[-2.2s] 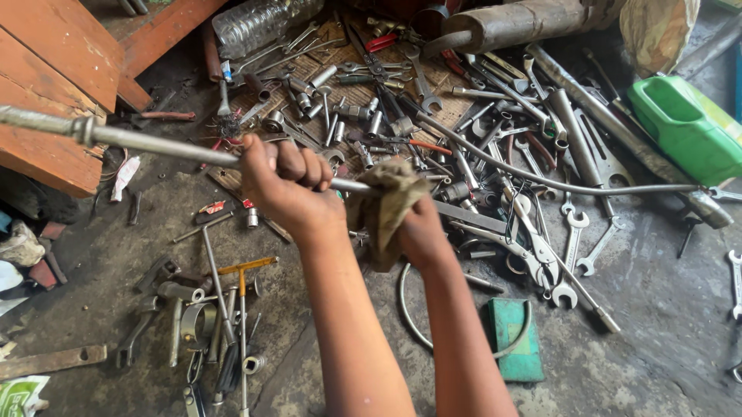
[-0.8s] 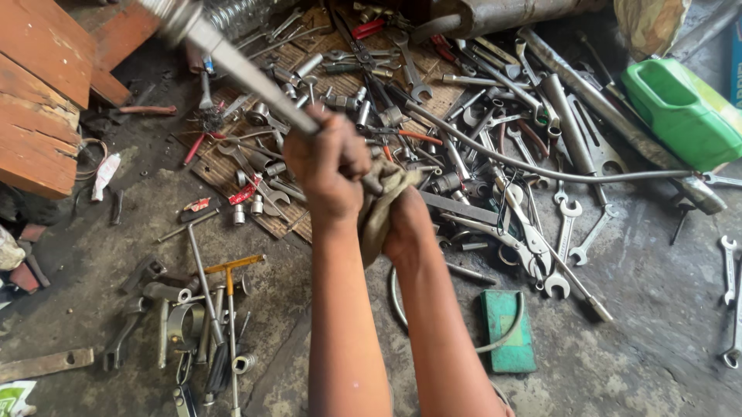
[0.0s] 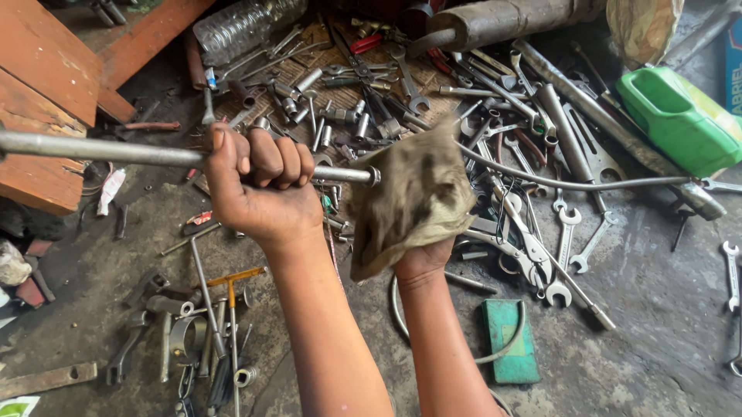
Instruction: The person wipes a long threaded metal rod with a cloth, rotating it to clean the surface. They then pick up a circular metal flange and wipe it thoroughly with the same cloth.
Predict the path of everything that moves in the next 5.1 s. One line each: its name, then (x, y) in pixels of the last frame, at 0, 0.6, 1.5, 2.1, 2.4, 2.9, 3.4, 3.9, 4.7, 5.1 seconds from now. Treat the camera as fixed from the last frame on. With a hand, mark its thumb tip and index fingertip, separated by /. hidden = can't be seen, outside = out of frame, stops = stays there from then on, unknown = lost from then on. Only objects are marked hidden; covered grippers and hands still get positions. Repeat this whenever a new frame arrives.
long threaded metal rod: (180, 156) (169, 170) (183, 177) (180, 169) (213, 172) (248, 163) (256, 164) (256, 156) (251, 152) (261, 159)
dirty olive cloth: (414, 199) (370, 215) (408, 196) (398, 203) (399, 207) (417, 205) (410, 213) (417, 213) stops
left hand: (216, 132)/(237, 166) (198, 146)/(225, 178) (222, 135)/(256, 182) (228, 131)/(261, 176) (238, 134)/(268, 176) (278, 129)/(300, 166) (282, 133)/(302, 170) (283, 132)/(302, 168) (291, 127)/(308, 165) (292, 136)/(310, 170)
right hand: (458, 197)/(422, 169) (387, 198)/(364, 182) (399, 166)/(392, 157) (381, 189)/(382, 168) (386, 191)/(388, 170) (410, 178)/(405, 163) (405, 188)/(401, 172) (405, 188)/(401, 181) (401, 192)/(399, 180) (404, 199)/(403, 184)

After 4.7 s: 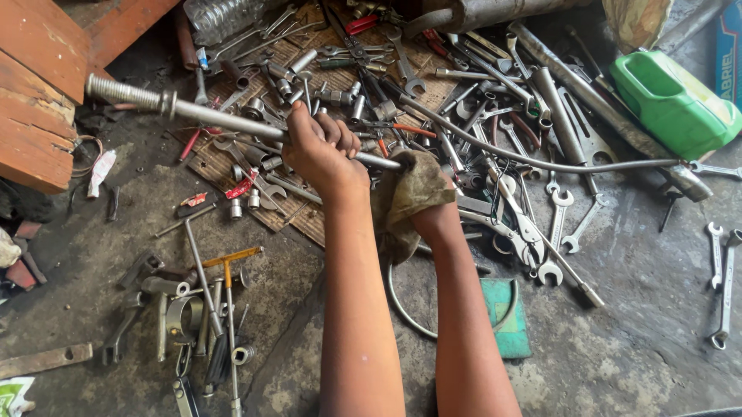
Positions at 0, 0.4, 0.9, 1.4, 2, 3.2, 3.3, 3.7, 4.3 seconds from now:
long threaded metal rod: (255, 129) (265, 137) (278, 125) (268, 136) (264, 138) (286, 157) (285, 156) (290, 160) (269, 155)
dirty olive cloth: (414, 197) (417, 199) (419, 205) (412, 206) (409, 204) (424, 206) (423, 202) (426, 202) (430, 194)
left hand: (296, 104)/(313, 143) (296, 114)/(314, 149) (316, 109)/(332, 145) (307, 118)/(325, 150) (298, 118)/(320, 151) (291, 126)/(309, 157) (289, 126)/(307, 157) (291, 130)/(308, 158) (276, 122)/(298, 156)
right hand: (403, 175)/(401, 163) (406, 182)/(405, 168) (408, 184)/(404, 173) (402, 186)/(397, 180) (400, 181)/(400, 177) (453, 185)/(431, 170) (447, 189)/(433, 176) (443, 176)/(424, 155) (427, 169)/(423, 156)

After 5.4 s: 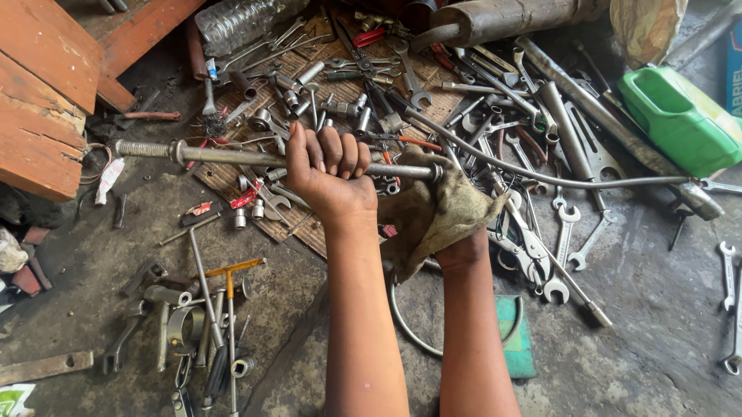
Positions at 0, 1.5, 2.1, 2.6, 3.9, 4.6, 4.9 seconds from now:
long threaded metal rod: (276, 161) (259, 155) (255, 143) (259, 162) (262, 142) (243, 159) (245, 151)
dirty olive cloth: (438, 211) (437, 208) (425, 203) (432, 206) (417, 217) (408, 218) (404, 223)
left hand: (289, 125)/(314, 168) (274, 134)/(301, 161) (298, 127)/(317, 154) (280, 137)/(297, 158) (294, 121)/(310, 162) (278, 130)/(299, 168) (286, 131)/(300, 172)
right hand: (461, 179)/(432, 164) (463, 173)/(428, 159) (438, 168)/(427, 160) (458, 176)/(431, 158) (421, 184)/(405, 180) (413, 188)/(397, 183) (406, 185)/(394, 187)

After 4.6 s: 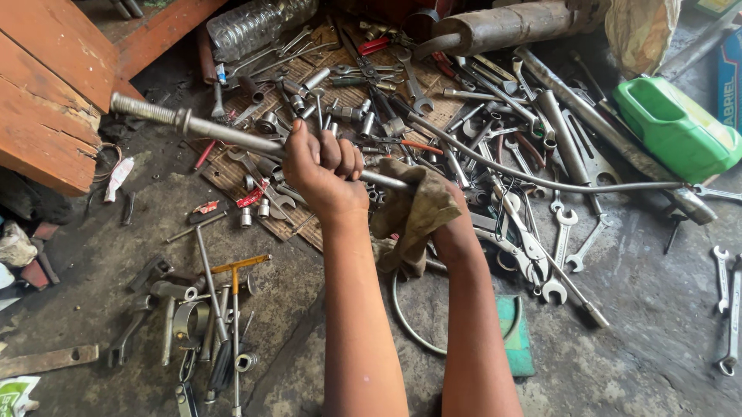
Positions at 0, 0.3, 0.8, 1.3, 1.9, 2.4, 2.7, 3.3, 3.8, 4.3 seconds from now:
long threaded metal rod: (267, 146) (268, 138) (285, 143) (282, 148) (252, 153) (257, 157) (263, 172) (183, 229) (157, 370) (172, 264)
dirty olive cloth: (415, 215) (410, 221) (417, 218) (424, 214) (407, 227) (406, 223) (401, 229) (374, 238) (412, 230) (543, 132)
left hand: (295, 125)/(313, 161) (302, 126)/(314, 165) (320, 127)/(331, 165) (313, 129)/(327, 161) (278, 136)/(296, 164) (272, 140)/(289, 167) (267, 150)/(283, 171) (211, 214)/(220, 221) (169, 331)/(148, 335) (518, 156)/(533, 125)
right hand: (420, 186)/(405, 181) (414, 184)/(401, 186) (424, 178)/(414, 177) (438, 169)/(423, 174) (436, 188)/(415, 182) (437, 185)/(418, 173) (416, 199)/(408, 175) (398, 217)/(386, 210) (446, 204)/(428, 193) (539, 139)/(538, 113)

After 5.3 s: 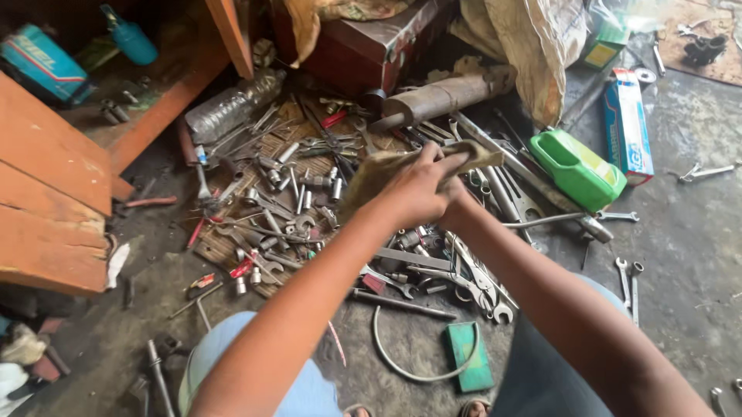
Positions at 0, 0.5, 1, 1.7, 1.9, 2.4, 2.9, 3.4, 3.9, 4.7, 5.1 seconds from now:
dirty olive cloth: (388, 174) (502, 154) (516, 135) (513, 137) (464, 163) (424, 231) (439, 214) (407, 223) (474, 196) (450, 197) (478, 199)
circular metal flange with flat handle: (400, 255) (400, 255) (400, 255) (397, 203) (430, 148) (439, 141) (479, 72) (443, 160) (463, 140) (446, 122) (440, 108)
left hand: (461, 191)/(463, 158) (476, 195)/(493, 203) (318, 267)/(315, 233) (357, 246)/(354, 218) (372, 204)/(356, 190) (381, 169)/(378, 197) (358, 146)/(359, 148) (378, 176)/(372, 180) (329, 144)/(329, 148) (353, 151)/(356, 151) (315, 120)/(317, 125)
right hand: (420, 185)/(417, 181) (477, 143)/(470, 130) (500, 104)/(487, 94) (519, 121)/(507, 118) (455, 145)/(445, 146) (407, 217)/(407, 217) (431, 210)/(416, 199) (393, 225)/(384, 211) (454, 190)/(452, 189) (431, 207)/(427, 211) (467, 192)/(459, 184)

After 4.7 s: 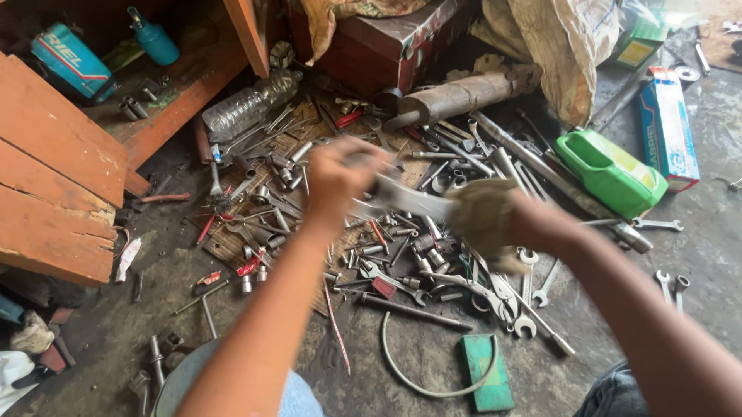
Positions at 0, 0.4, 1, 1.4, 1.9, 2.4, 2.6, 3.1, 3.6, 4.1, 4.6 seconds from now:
dirty olive cloth: (485, 218) (514, 225) (505, 236) (546, 162) (544, 145) (500, 189) (477, 194) (463, 183) (492, 175) (529, 168) (522, 169)
circular metal flange with flat handle: (400, 197) (394, 174) (379, 188) (418, 172) (437, 160) (432, 198) (430, 196) (430, 198) (449, 181) (446, 188) (455, 190)
left hand: (384, 160)/(387, 160) (347, 127)/(349, 132) (318, 145)/(321, 149) (348, 158)/(353, 162) (366, 158)/(371, 171) (385, 190)/(396, 191) (382, 189)/(391, 184) (391, 186)/(399, 190) (396, 182)/(402, 186) (385, 182)/(391, 192) (400, 184)/(406, 192)
right hand: (462, 225)/(458, 229) (503, 215)/(496, 205) (498, 210)/(492, 212) (573, 113)/(544, 118) (570, 118)/(550, 93) (525, 156)/(503, 151) (461, 180)/(448, 178) (472, 164)/(463, 168) (496, 156)/(475, 160) (530, 135)/(510, 142) (516, 133)/(504, 134)

